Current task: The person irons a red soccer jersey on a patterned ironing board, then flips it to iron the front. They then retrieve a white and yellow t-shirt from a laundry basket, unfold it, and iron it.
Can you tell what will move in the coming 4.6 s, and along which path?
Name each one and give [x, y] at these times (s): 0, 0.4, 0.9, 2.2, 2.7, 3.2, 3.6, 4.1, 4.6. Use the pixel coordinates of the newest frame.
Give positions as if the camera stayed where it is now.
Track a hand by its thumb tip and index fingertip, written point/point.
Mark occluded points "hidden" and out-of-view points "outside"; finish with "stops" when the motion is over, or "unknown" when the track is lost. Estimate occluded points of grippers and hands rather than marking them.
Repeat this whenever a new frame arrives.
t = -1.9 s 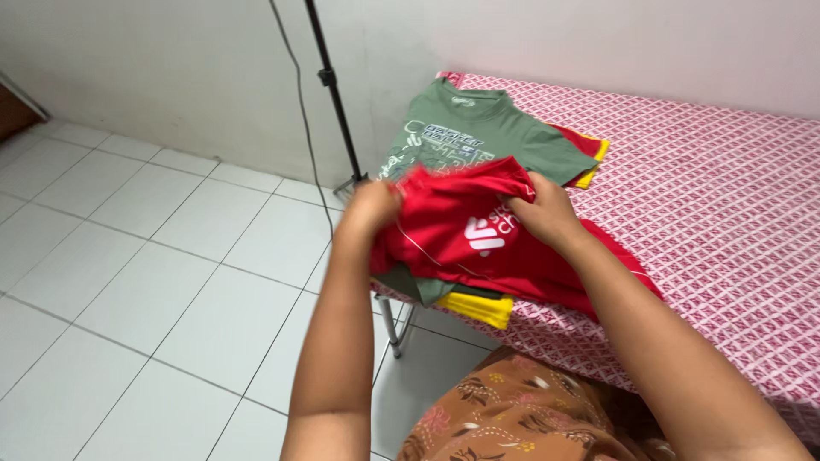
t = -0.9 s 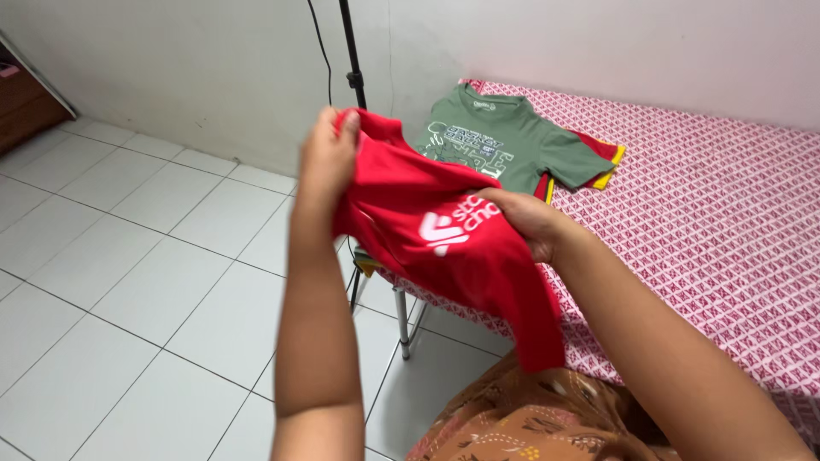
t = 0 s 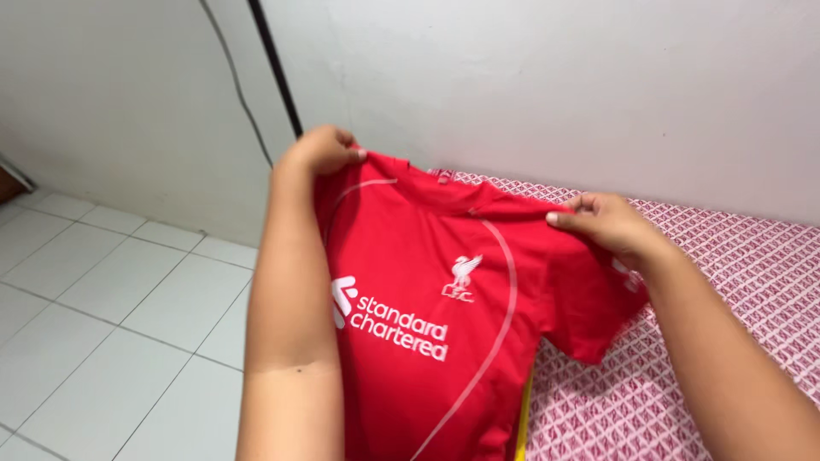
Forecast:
red soccer jersey: [429, 320] [444, 288] [444, 254] [423, 276] [526, 188] stops
left hand: [364, 154]/[354, 153] [363, 151]/[363, 157] [418, 175]/[415, 163] [313, 329]/[334, 314] [427, 326]/[443, 303] outside outside outside outside
right hand: [551, 217]/[556, 220] [560, 200]/[552, 201] [519, 211]/[516, 193] [487, 386]/[492, 377] [534, 381]/[538, 358] outside outside outside outside

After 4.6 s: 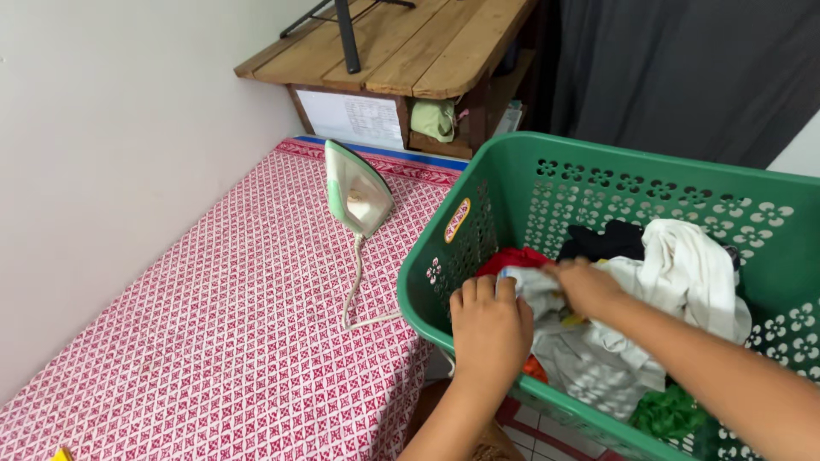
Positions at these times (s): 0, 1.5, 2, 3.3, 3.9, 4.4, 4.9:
white and yellow t-shirt: [564, 314] [366, 378] outside outside outside outside outside
left hand: [521, 301]/[510, 284] [390, 310]/[340, 276] [147, 416]/[118, 388] [258, 437]/[232, 406] [231, 435]/[212, 422] [190, 443]/[182, 421] [268, 434]/[226, 409]
right hand: [566, 288]/[542, 266] [380, 271]/[383, 255] [255, 354]/[254, 335] [253, 390]/[267, 384] [251, 393]/[267, 387] [237, 427]/[235, 401] [270, 402]/[245, 384]

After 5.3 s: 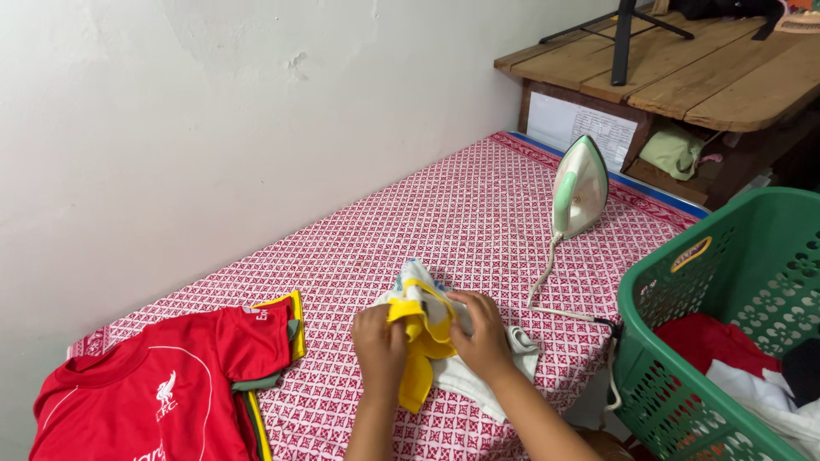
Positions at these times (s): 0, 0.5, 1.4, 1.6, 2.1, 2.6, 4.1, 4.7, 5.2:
left hand: [397, 318]/[391, 305] [452, 351]/[429, 319] [418, 334]/[427, 314] [399, 326]/[404, 306] [435, 325]/[426, 317] [375, 310]/[379, 305] [370, 328]/[362, 304] [396, 316]/[383, 311] [423, 316]/[425, 337]
right hand: [455, 320]/[452, 293] [445, 333]/[448, 307] [448, 340]/[455, 317] [445, 340]/[446, 317] [423, 381]/[443, 304] [446, 337]/[448, 317] [458, 326]/[456, 304] [452, 328]/[460, 307] [456, 329]/[463, 315]

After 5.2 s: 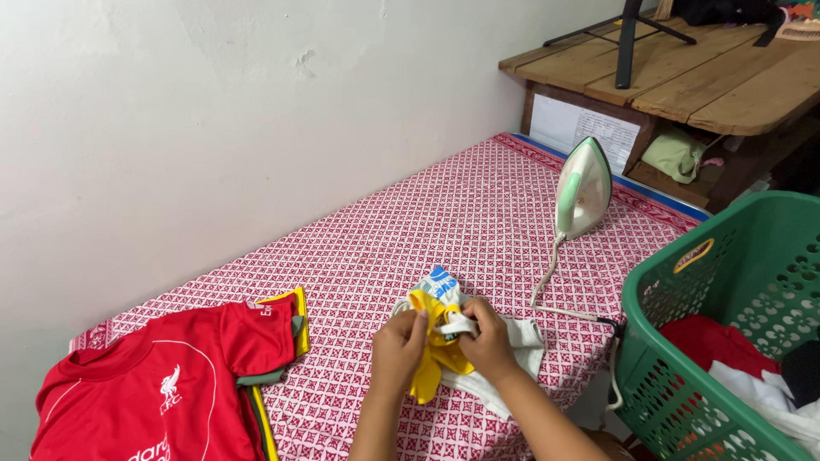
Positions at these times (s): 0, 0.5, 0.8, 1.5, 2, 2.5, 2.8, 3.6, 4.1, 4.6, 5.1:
white and yellow t-shirt: [443, 338] [450, 335] [450, 337] [407, 315] [436, 357] [439, 347] [436, 345] [453, 345] stops
left hand: [426, 314]/[428, 336] [469, 365]/[432, 298] [452, 343]/[428, 296] [353, 316]/[369, 298] [416, 316]/[410, 301] [384, 311]/[389, 299] [378, 312]/[384, 303] [456, 333]/[431, 307] [453, 329]/[436, 315] [438, 324]/[427, 306] [436, 325]/[427, 318]
right hand: [459, 328]/[466, 315] [465, 324]/[451, 312] [469, 329]/[454, 312] [464, 298]/[454, 303] [433, 329]/[421, 305] [442, 315]/[443, 308] [442, 321]/[454, 301] [452, 314]/[466, 294] stops

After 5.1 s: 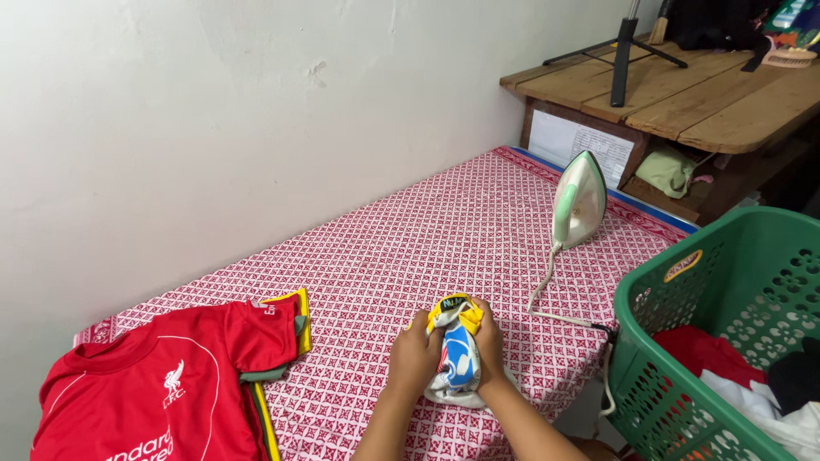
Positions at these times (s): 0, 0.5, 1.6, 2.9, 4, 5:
white and yellow t-shirt: [455, 350] [433, 327] [424, 294] [424, 293] [410, 308] [413, 308]
left hand: [439, 328]/[431, 322] [389, 280]/[394, 290] [398, 325]/[383, 321] [377, 295]/[382, 289] [326, 337]/[320, 323] [346, 334]/[361, 341]
right hand: [456, 324]/[468, 301] [448, 271]/[458, 261] [461, 313]/[470, 309] [476, 280]/[474, 275] [489, 321]/[495, 296] [474, 318]/[488, 312]

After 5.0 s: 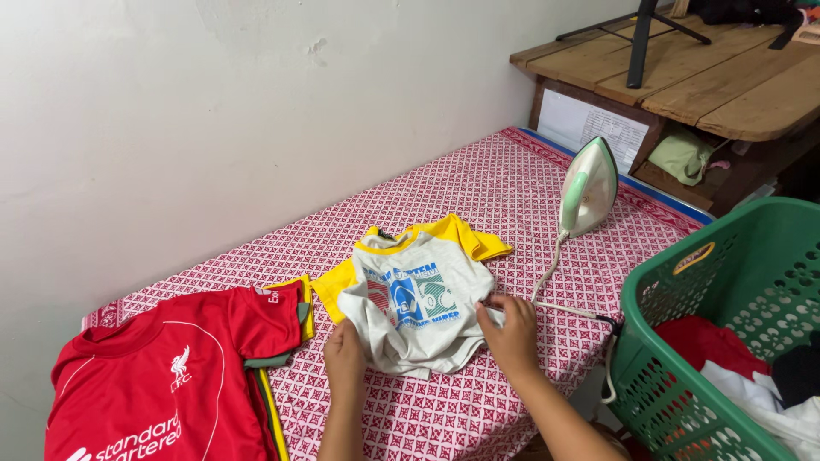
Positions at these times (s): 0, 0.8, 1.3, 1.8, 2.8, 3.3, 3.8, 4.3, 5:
left hand: [349, 322]/[364, 328] [280, 326]/[289, 330] [294, 321]/[302, 321] [294, 320]/[302, 322] [298, 320]/[307, 322] stops
right hand: [478, 309]/[492, 302] [511, 295]/[516, 296] [494, 300]/[518, 306] [500, 298]/[510, 299] [502, 297]/[507, 306] [492, 305]/[495, 297] [493, 303]/[500, 301] [499, 304]/[506, 292] [492, 303]/[497, 299]

